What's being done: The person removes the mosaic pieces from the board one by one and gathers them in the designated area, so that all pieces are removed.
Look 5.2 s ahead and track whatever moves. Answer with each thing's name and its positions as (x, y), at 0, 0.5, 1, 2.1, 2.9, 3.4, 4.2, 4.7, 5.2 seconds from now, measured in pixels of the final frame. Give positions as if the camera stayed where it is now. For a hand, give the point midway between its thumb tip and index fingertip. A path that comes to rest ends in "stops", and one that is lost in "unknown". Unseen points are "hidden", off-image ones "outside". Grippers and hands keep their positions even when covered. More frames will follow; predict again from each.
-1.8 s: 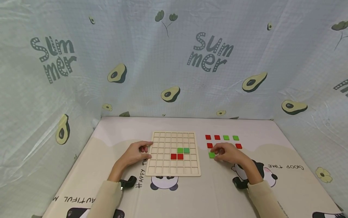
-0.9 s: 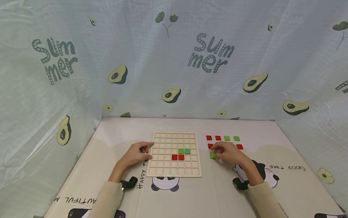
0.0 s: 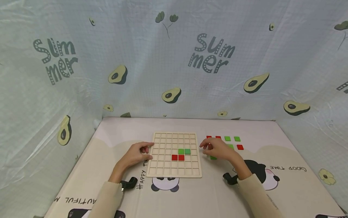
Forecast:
teal green square tile: (188, 151) (188, 151) (188, 151) (188, 151) (187, 151) (193, 149) (222, 151) (225, 155) (224, 156)
right hand: (199, 150) (189, 150) (185, 151) (185, 152) (185, 151) (191, 149) (220, 150) (223, 154) (222, 155)

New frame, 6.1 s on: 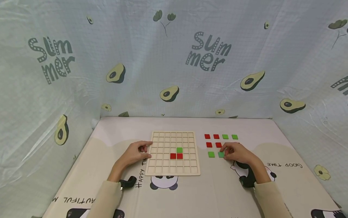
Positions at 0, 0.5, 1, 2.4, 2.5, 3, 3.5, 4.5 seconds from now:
right hand: (220, 155) (220, 155) (219, 155) (217, 152) (215, 152) (200, 148) (185, 147) (178, 150)

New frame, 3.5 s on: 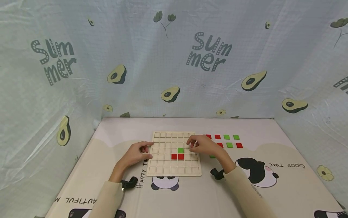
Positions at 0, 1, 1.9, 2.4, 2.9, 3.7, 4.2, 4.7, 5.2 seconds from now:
bright green square tile: (181, 150) (181, 150) (181, 151) (180, 151) (180, 150) (180, 149) (186, 148) (199, 147) (211, 149)
right hand: (186, 148) (179, 150) (179, 151) (179, 151) (179, 151) (178, 150) (184, 149) (197, 149) (210, 151)

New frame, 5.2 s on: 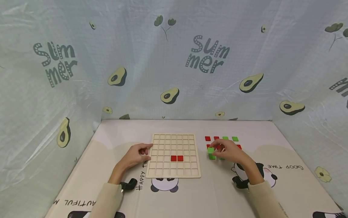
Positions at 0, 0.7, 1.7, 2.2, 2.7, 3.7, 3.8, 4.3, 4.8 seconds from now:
bright green square tile: (210, 150) (222, 149) (232, 153) stops
right hand: (210, 152) (221, 150) (231, 154) (230, 156) (230, 157) unknown

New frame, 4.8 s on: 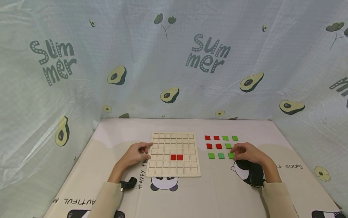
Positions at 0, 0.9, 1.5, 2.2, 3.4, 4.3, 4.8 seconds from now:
right hand: (230, 156) (227, 149) (220, 148) (211, 149) (183, 153) (179, 158) (179, 157)

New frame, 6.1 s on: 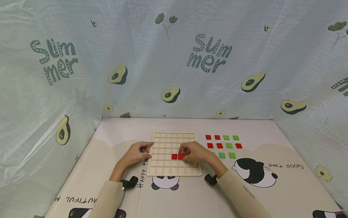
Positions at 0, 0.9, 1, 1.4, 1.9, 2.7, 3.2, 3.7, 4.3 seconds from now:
red square tile: (181, 156) (181, 155) (182, 155) (190, 154) (205, 152) (223, 150) (236, 150) (243, 153) (243, 155)
right hand: (179, 157) (179, 156) (180, 156) (187, 155) (203, 154) (222, 151) (235, 152) (241, 154) (241, 155)

